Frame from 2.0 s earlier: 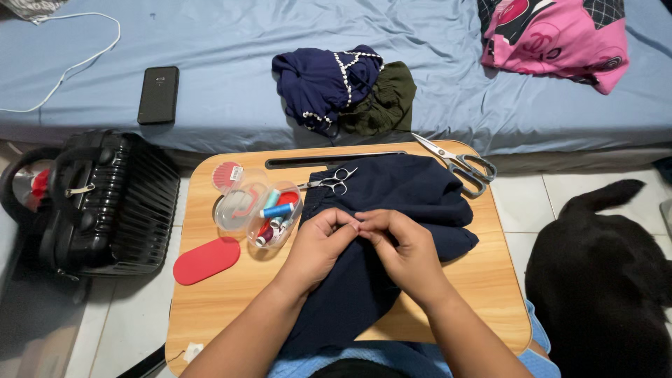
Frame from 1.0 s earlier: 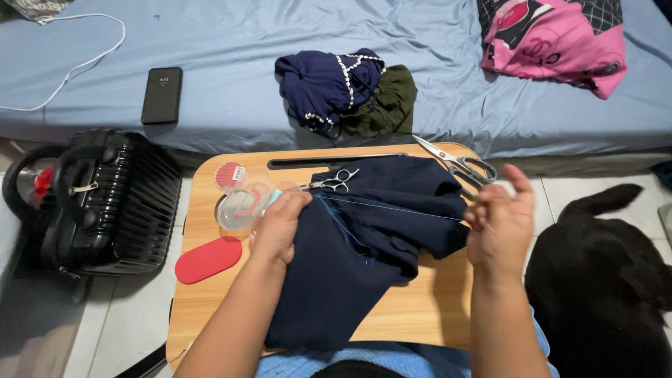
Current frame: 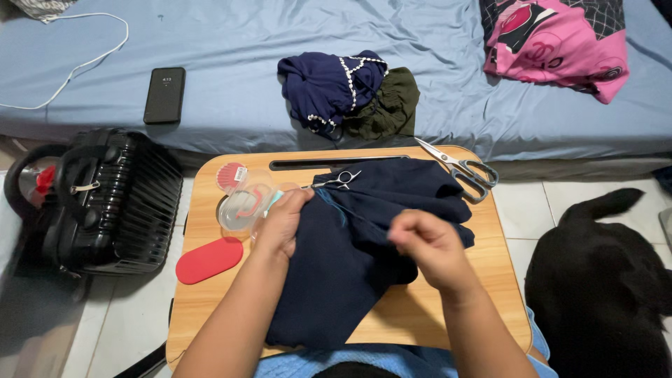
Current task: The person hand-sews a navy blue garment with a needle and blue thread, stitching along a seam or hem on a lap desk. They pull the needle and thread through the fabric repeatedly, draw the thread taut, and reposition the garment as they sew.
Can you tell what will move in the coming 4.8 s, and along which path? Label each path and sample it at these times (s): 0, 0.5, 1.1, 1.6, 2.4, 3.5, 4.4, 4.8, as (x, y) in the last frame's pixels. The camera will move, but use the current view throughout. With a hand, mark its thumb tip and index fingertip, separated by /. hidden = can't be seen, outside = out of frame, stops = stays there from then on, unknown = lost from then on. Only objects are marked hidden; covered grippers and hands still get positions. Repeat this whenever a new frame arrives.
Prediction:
needle with blue thread: (386, 233) (365, 207) (370, 244) (408, 272) (365, 220) (363, 229) stops
left hand: (307, 193)/(312, 195) (326, 203)/(328, 203) (322, 199)/(322, 203) (317, 199)/(320, 200) (340, 216)/(341, 218) (353, 230)/(354, 231) stops
right hand: (399, 234)/(400, 238) (378, 222)/(376, 205) (384, 247)/(380, 248) (420, 282)/(424, 282) (383, 230)/(372, 215) (380, 245)/(373, 228) (372, 236)/(374, 227) (382, 237)/(371, 226)

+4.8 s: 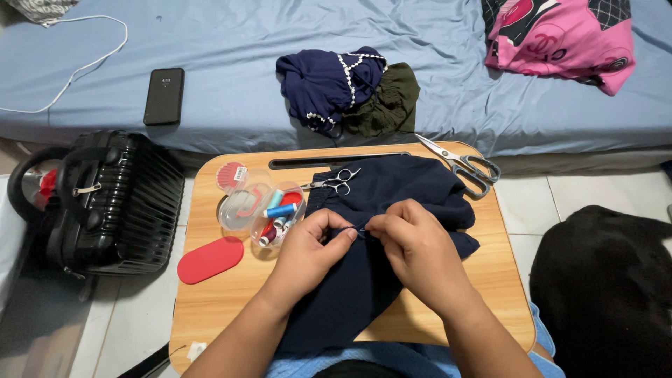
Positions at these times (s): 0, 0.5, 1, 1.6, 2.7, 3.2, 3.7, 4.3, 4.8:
needle with blue thread: (362, 230) (364, 230) (364, 231) (363, 230) (367, 234) (367, 229) (371, 239) stops
left hand: (355, 234)/(351, 233) (355, 234)/(350, 233) (355, 233)/(351, 235) (355, 233)/(352, 233) (354, 233)/(358, 237) (347, 227)/(348, 230) (352, 244)/(356, 235) (351, 245)/(344, 223) (325, 252)/(313, 235)
right hand: (383, 236)/(372, 225) (382, 234)/(374, 224) (380, 233)/(375, 225) (378, 231)/(373, 224) (377, 234)/(372, 233) (384, 238)/(382, 230) (386, 243)/(384, 239) stops

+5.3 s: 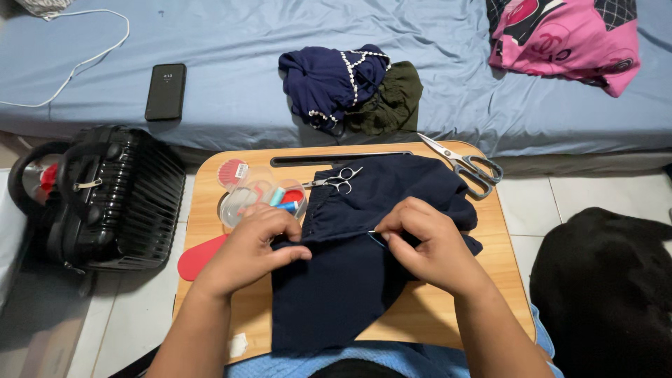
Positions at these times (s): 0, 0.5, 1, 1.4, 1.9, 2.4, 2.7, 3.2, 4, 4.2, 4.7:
left hand: (304, 257)/(290, 244) (300, 253)/(308, 233) (303, 265)/(325, 250) (304, 271)/(316, 259) (302, 254)/(292, 248) (296, 235)/(300, 220) (328, 250)/(322, 228) (325, 240)/(339, 225) (361, 237)/(353, 217) (355, 232)/(351, 224) (349, 228)/(346, 228)

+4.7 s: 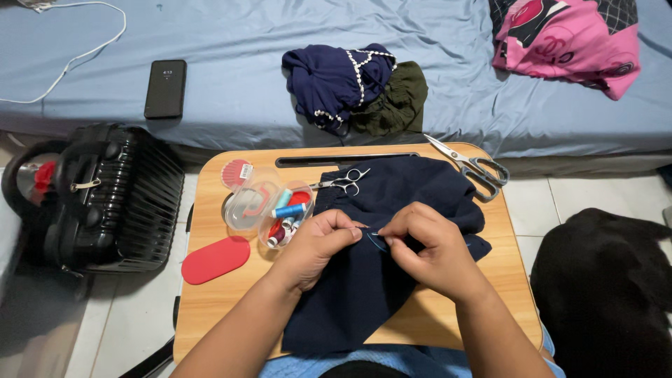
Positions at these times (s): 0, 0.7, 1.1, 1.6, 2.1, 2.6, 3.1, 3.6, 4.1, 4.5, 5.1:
needle with blue thread: (375, 235) (375, 236) (376, 236) (375, 233) (379, 238) (380, 241) (379, 240) (376, 233) (374, 226) (406, 220) (424, 220)
left hand: (358, 233)/(355, 233) (359, 237)/(354, 238) (359, 237)/(354, 238) (366, 243)/(360, 235) (363, 238)/(363, 235) (365, 237)/(366, 237) (366, 238)/(368, 236) (363, 230)/(362, 228) (368, 229)/(366, 229) (347, 219)/(343, 219) (332, 210)/(329, 211)
right hand: (393, 240)/(388, 235) (393, 244)/(390, 237) (391, 245)/(388, 237) (382, 245)/(378, 232) (393, 242)/(391, 236) (391, 243)/(388, 242) (386, 241)/(385, 239) (383, 238)/(384, 229) (383, 236)/(385, 220) (464, 206)/(459, 205) (455, 218)/(445, 214)

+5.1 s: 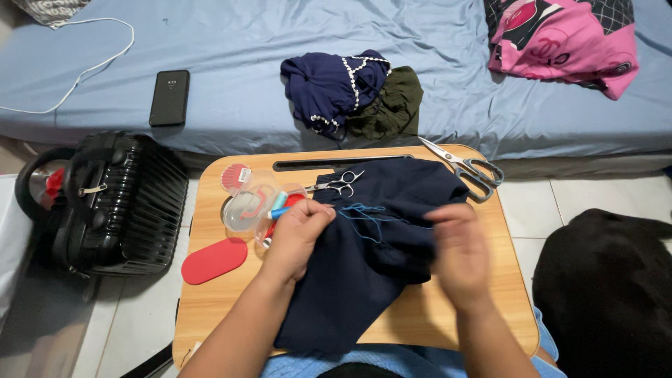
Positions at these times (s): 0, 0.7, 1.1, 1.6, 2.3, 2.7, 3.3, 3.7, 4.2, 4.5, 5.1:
needle with blue thread: (417, 220) (404, 248) (403, 214) (359, 224) (363, 229) (375, 227) (418, 250) (447, 252) (412, 223) (374, 226) (385, 239)
left hand: (330, 212)/(328, 213) (327, 208)/(326, 212) (331, 209)/(329, 211) (345, 223)/(343, 221) (346, 222)/(343, 223) (340, 215)/(336, 214) (325, 203)/(324, 206) (324, 203)/(321, 207) (333, 216)/(331, 217) (341, 225)/(338, 227) (352, 226)/(350, 226)
right hand: (446, 218)/(437, 214) (425, 253)/(428, 257) (428, 224)/(426, 216) (365, 228)/(370, 221) (374, 237)/(373, 235) (384, 235)/(384, 226) (437, 254)/(436, 264) (505, 269)/(502, 279) (425, 224)/(413, 197) (393, 238)/(384, 219) (404, 247)/(397, 235)

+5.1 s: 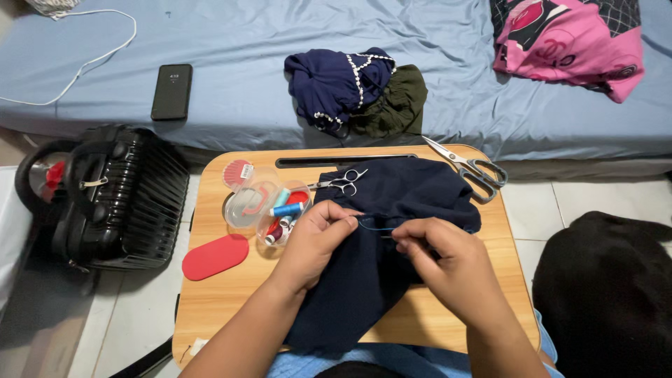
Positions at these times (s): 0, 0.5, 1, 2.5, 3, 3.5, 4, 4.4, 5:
needle with blue thread: (387, 235) (368, 227) (367, 224) (363, 224) (359, 227) (364, 229) (369, 232) stops
right hand: (406, 243)/(400, 231) (389, 240)/(381, 228) (387, 236)/(381, 225) (376, 231)/(375, 222) (364, 232)/(369, 222) (375, 235)/(379, 228) (378, 237)/(379, 234) stops

